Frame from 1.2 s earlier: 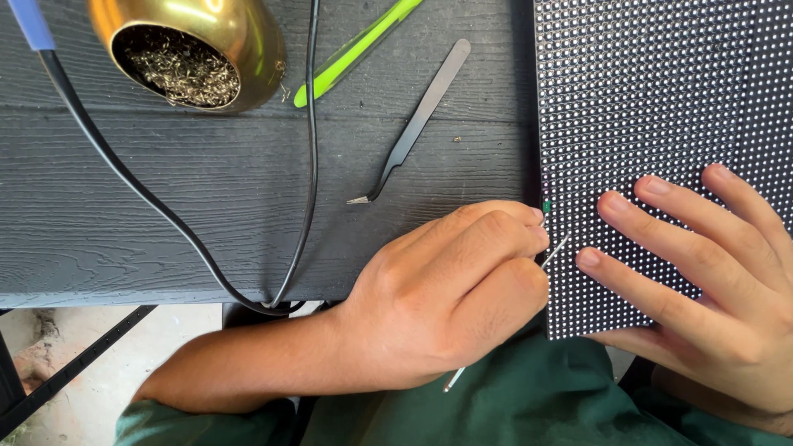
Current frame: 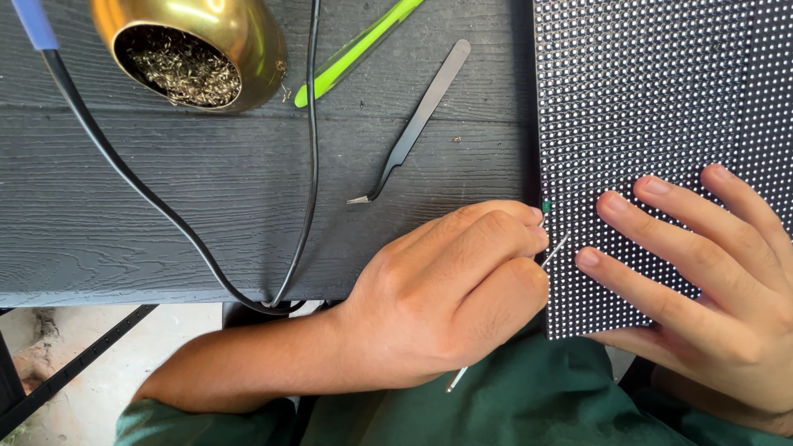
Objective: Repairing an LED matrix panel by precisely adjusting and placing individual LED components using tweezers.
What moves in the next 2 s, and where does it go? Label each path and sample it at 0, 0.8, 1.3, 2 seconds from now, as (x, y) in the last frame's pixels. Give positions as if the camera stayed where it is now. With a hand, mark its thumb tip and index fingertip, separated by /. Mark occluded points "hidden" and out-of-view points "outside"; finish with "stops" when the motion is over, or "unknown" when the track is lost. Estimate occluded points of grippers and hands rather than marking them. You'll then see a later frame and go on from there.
left hand: (512, 248)/(505, 288) (513, 249)/(507, 289) (512, 248)/(506, 283) (535, 251)/(519, 288)

